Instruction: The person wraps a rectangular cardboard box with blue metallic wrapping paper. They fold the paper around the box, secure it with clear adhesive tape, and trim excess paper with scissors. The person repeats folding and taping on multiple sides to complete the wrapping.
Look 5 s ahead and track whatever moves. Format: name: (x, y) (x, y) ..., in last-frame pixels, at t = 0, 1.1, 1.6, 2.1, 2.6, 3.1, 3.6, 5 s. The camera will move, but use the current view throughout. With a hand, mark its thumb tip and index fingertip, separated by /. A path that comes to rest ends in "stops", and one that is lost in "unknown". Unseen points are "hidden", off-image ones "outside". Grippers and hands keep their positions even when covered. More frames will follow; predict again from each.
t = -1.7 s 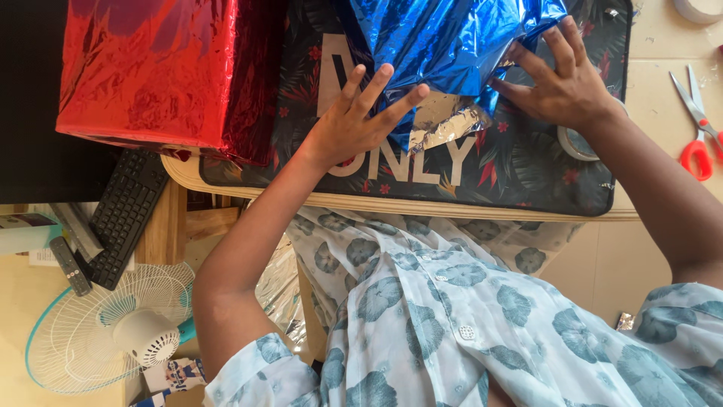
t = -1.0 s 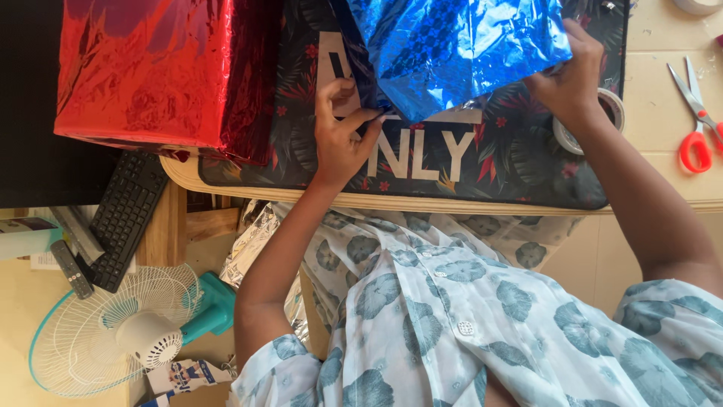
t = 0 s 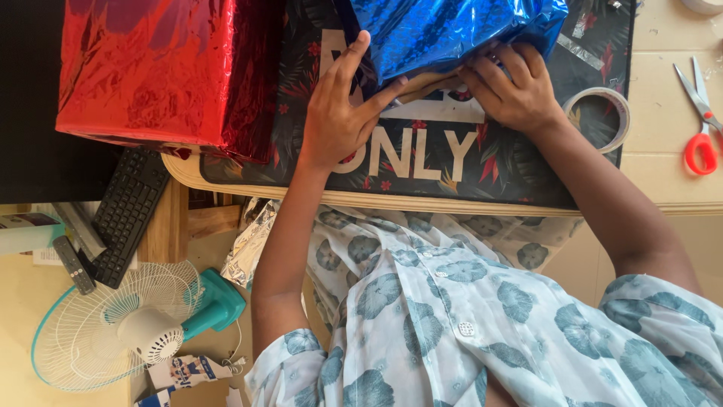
blue metallic wrapping paper: (452, 34) (441, 21) (441, 28) (437, 29) (435, 31) (437, 31) (426, 37) (439, 42)
left hand: (382, 97)/(404, 81) (377, 115)/(345, 57) (371, 111)/(340, 64) (366, 114)/(343, 83) (366, 115)/(346, 94) (363, 115)/(339, 88) (345, 174)/(333, 158) unknown
right hand: (473, 80)/(465, 69) (488, 52)/(537, 14) (473, 99)/(515, 68) (478, 112)/(496, 94) (490, 81)/(506, 65) (490, 89)/(505, 76) (502, 131)/(515, 118) outside

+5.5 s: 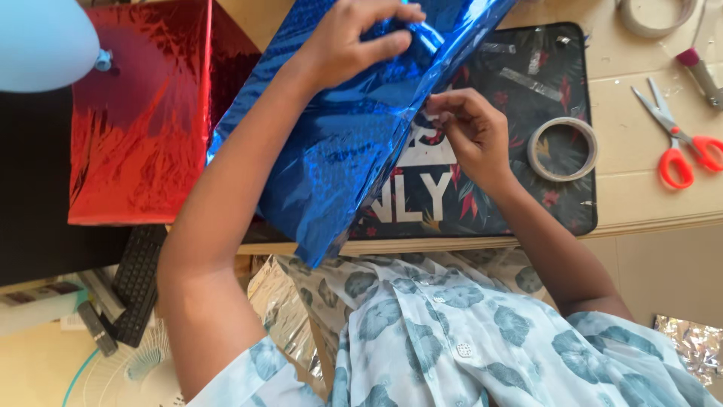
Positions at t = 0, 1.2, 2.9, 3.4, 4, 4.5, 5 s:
blue metallic wrapping paper: (350, 124) (341, 156) (359, 143) (355, 140) (358, 139) (364, 137) (355, 136)
left hand: (405, 43)/(415, 12) (416, 101)/(419, 88) (451, 41)/(443, 48) (433, 67)/(413, 49) (446, 69)/(470, 10) (450, 65)/(476, 7) (449, 86)/(491, 41)
right hand: (446, 120)/(434, 102) (443, 116)/(426, 107) (444, 104)/(437, 103) (425, 121)/(430, 109) (434, 104)/(434, 109) (451, 111)/(439, 109) (433, 138)/(446, 123)

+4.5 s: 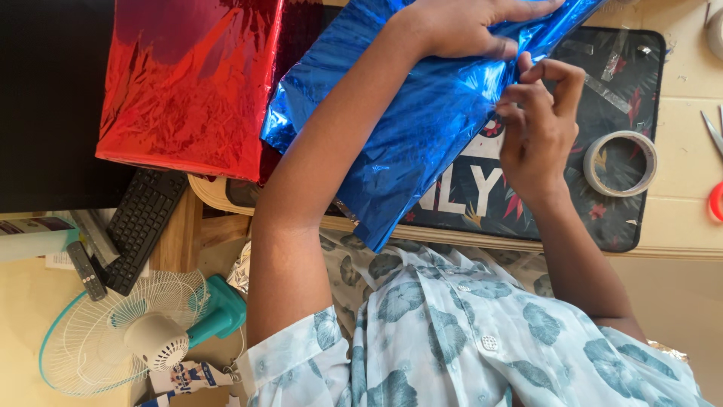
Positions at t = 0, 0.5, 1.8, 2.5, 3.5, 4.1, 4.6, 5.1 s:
blue metallic wrapping paper: (412, 119) (409, 116) (422, 133) (354, 98) (352, 101) (370, 97) (372, 119) (391, 113)
left hand: (515, 56)/outside (519, 77)/(580, 34) (384, 17)/(387, 24) (473, 123)/(454, 91) (458, 101)/(439, 96) (487, 203)/(482, 124) (457, 164)/(466, 131) (346, 183)/(336, 159)
right hand: (518, 104)/(508, 100) (493, 130)/(511, 116) (494, 91)/(544, 67) (496, 69)/(510, 29) (496, 72)/(502, 43) (475, 57)/(476, 45) (481, 56)/(474, 47) (490, 39)/(490, 28)

